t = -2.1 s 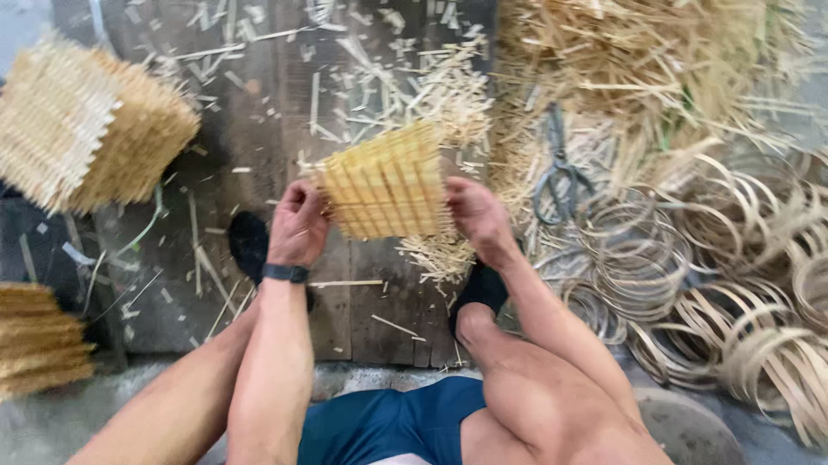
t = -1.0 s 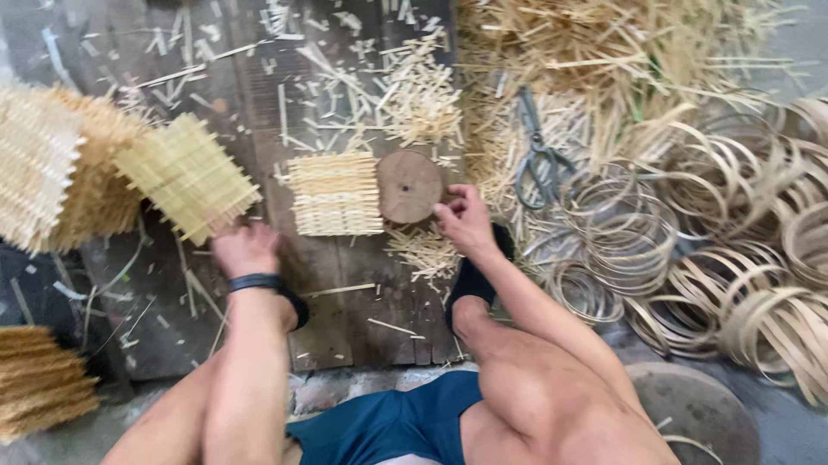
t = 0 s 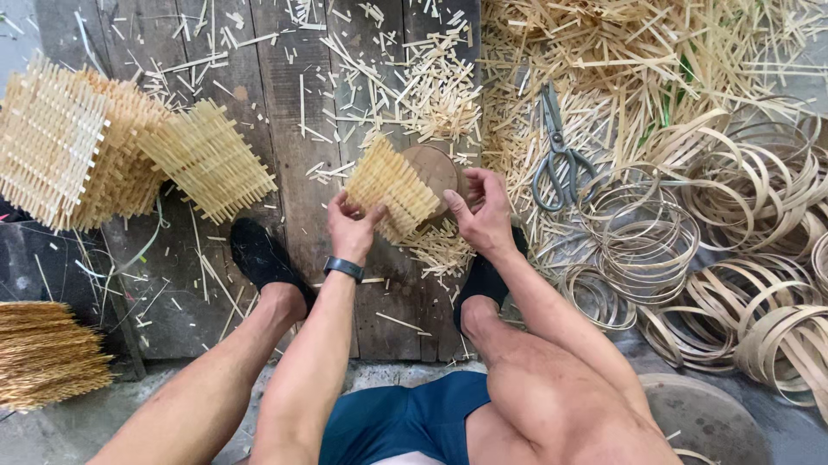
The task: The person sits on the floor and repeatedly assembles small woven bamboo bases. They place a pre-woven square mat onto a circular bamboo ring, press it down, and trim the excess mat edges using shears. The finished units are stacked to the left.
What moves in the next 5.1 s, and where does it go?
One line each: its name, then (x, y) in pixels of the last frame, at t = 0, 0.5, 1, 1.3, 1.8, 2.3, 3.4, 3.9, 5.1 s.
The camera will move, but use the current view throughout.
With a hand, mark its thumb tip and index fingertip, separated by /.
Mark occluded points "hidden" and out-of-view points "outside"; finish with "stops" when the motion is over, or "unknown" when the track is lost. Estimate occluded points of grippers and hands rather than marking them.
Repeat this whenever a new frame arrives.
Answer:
woven bamboo mat: (391, 189) (403, 190) (428, 179) (425, 176) (419, 195) (418, 191) (421, 204) stops
bamboo ring: hidden hidden hidden hidden hidden hidden hidden (504, 308) (434, 245)
left hand: (384, 208)/(349, 195) (394, 198)/(345, 174) (385, 190)/(377, 178) (385, 182)/(381, 175) (380, 200)/(359, 191) (413, 232)/(413, 232) (463, 259)/(466, 259) (484, 204)/(488, 273) (397, 196)/(383, 219)
right hand: (449, 195)/(468, 176) (448, 206)/(447, 207) (455, 187)/(462, 177) (451, 185)/(461, 172) (452, 199)/(458, 195) (453, 197)/(460, 194) (717, 223)/(720, 215) (503, 291)/(487, 285) (473, 196)/(493, 233)

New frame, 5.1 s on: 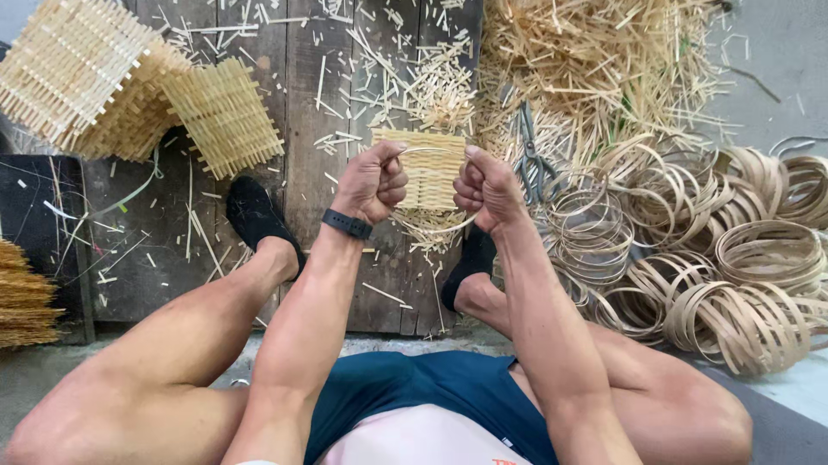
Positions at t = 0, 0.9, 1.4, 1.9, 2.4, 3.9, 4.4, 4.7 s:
bamboo ring: (431, 190) (408, 169) (407, 168) (408, 164) (408, 165) (418, 174) stops
left hand: (400, 145)/(385, 165) (373, 160)/(371, 155) (372, 161)/(368, 153) (373, 161)/(367, 153) (372, 160)/(369, 151) (413, 136)/(412, 131) stops
right hand: (470, 145)/(484, 178) (442, 168)/(444, 163) (442, 166)/(444, 160) (443, 162)/(443, 161) (440, 165)/(444, 160) (407, 207)/(413, 203) (409, 205)/(412, 198) (403, 208)/(398, 220)

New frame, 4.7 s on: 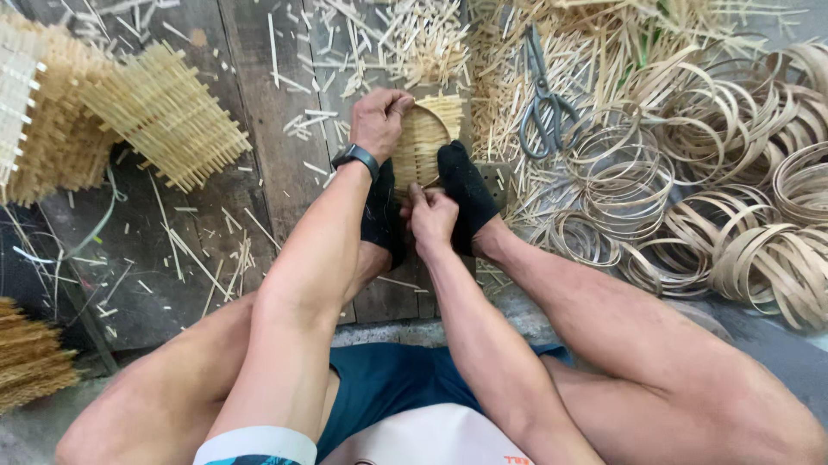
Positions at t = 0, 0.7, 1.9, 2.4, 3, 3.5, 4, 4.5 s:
woven bamboo mat: (423, 142) (418, 150) (401, 150) (402, 101) (463, 73) (447, 74) (457, 77) (460, 84)
round wooden mold with block base: hidden hidden hidden (422, 129) (435, 113) (445, 120) (450, 125) (449, 128)
bamboo ring: (420, 146) (418, 151) (399, 147) (422, 126) (434, 110) (444, 115) (448, 120) (447, 124)
metal shears: (543, 98) (543, 98) (543, 98) (557, 95) (535, 109) (496, 122) stops
left hand: (407, 99)/(407, 97) (408, 110)/(406, 106) (400, 140)/(393, 102) (422, 177)/(420, 162) (437, 140)/(451, 99) (459, 148)/(424, 93) (450, 158)/(444, 91) (439, 162)/(444, 92)
right hand: (411, 186)/(408, 200) (443, 128)/(449, 134) (568, 47)/(569, 42) (532, 140)/(538, 124) (533, 147)/(538, 138) (503, 144)/(532, 124) (513, 133)/(535, 125) (527, 135)/(535, 132)

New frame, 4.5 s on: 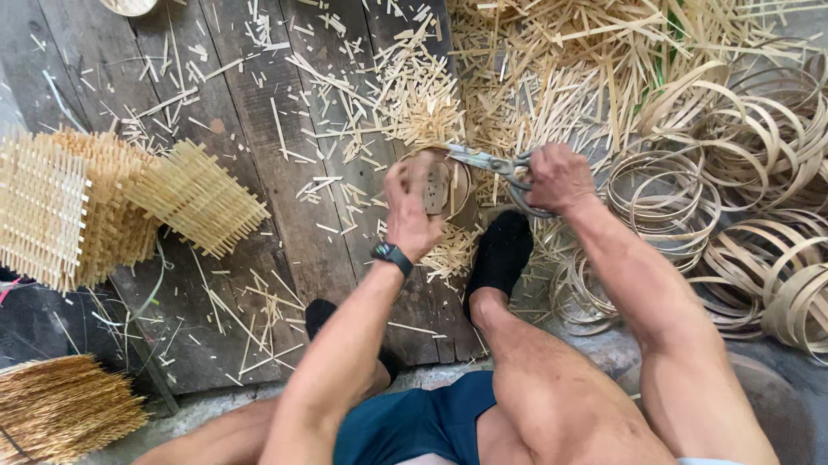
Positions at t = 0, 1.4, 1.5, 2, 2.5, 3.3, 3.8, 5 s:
round wooden mold with block base: (437, 185) (431, 189) (434, 188) (436, 190) (435, 192) (449, 201) (451, 194) (437, 222)
bamboo ring: (435, 181) (430, 187) (431, 184) (433, 186) (432, 190) (448, 193) (449, 203) (427, 202)
metal shears: (499, 167) (492, 168) (491, 164) (484, 166) (483, 168) (556, 133) stops
left hand: (432, 216)/(426, 153) (451, 214)/(412, 170) (448, 211)/(416, 167) (449, 219)/(446, 169) (435, 218)/(439, 169) (432, 169)/(429, 163) (426, 163)/(425, 166) (415, 196)/(420, 185)
right hand: (532, 172)/(542, 168) (533, 173)/(541, 167) (509, 176)/(531, 159) (510, 186)/(530, 164) (518, 175)/(532, 168) (477, 187)/(480, 181) (479, 181)/(473, 192) (431, 233)/(453, 216)

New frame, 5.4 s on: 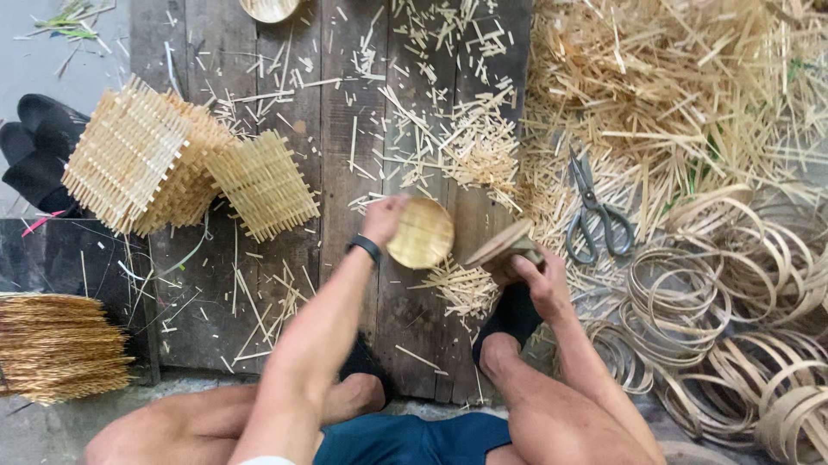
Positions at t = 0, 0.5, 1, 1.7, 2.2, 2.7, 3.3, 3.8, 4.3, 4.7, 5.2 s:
woven bamboo mat: (419, 232) (327, 29) stops
woven bamboo mat: (263, 185) (263, 185) (263, 185) (375, 226) (441, 236) (438, 238) (451, 239) stops
round wooden mold with block base: (505, 251) (488, 263) (443, 244) (449, 249) hidden hidden hidden hidden hidden hidden hidden
bamboo ring: (419, 232) (327, 29) stops
left hand: (405, 197)/(406, 198) (427, 209)/(436, 204) (337, 201)/(302, 199) (335, 220)/(337, 212) (403, 247)/(392, 228) (408, 245)/(404, 235) (409, 243)/(408, 234) (408, 242)/(405, 237) (442, 278)/(439, 274) stops
right hand: (517, 260)/(514, 252) (503, 270)/(498, 252) (480, 251)/(477, 242) (509, 236)/(493, 233) (480, 244)/(484, 241) (475, 246)/(485, 246) (476, 250)/(479, 233) (476, 251)/(481, 235) (479, 250)/(485, 236) (477, 250)/(485, 242) (476, 251)/(485, 246)

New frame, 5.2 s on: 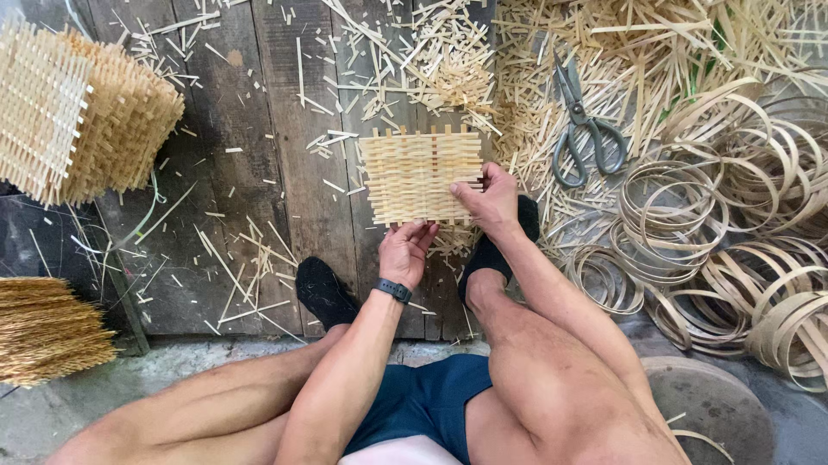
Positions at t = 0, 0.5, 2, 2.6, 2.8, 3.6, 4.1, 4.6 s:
woven bamboo mat: (422, 177) (416, 176) (412, 203) stops
bamboo ring: hidden hidden (455, 354) (417, 244) (418, 243) (428, 179) (422, 167) (425, 169)
left hand: (417, 222)/(413, 218) (425, 226)/(421, 220) (359, 206)/(412, 282) (343, 177)/(353, 198) (372, 182)/(366, 196) (388, 176)/(386, 170) (384, 166)/(379, 156) (387, 165)/(381, 158)
right hand: (454, 186)/(464, 180) (460, 184)/(475, 171) (405, 287)/(416, 286) (492, 189)/(466, 208) (460, 184)/(470, 220) (467, 172)/(475, 165) (462, 163)/(466, 156) (463, 164)/(468, 158)

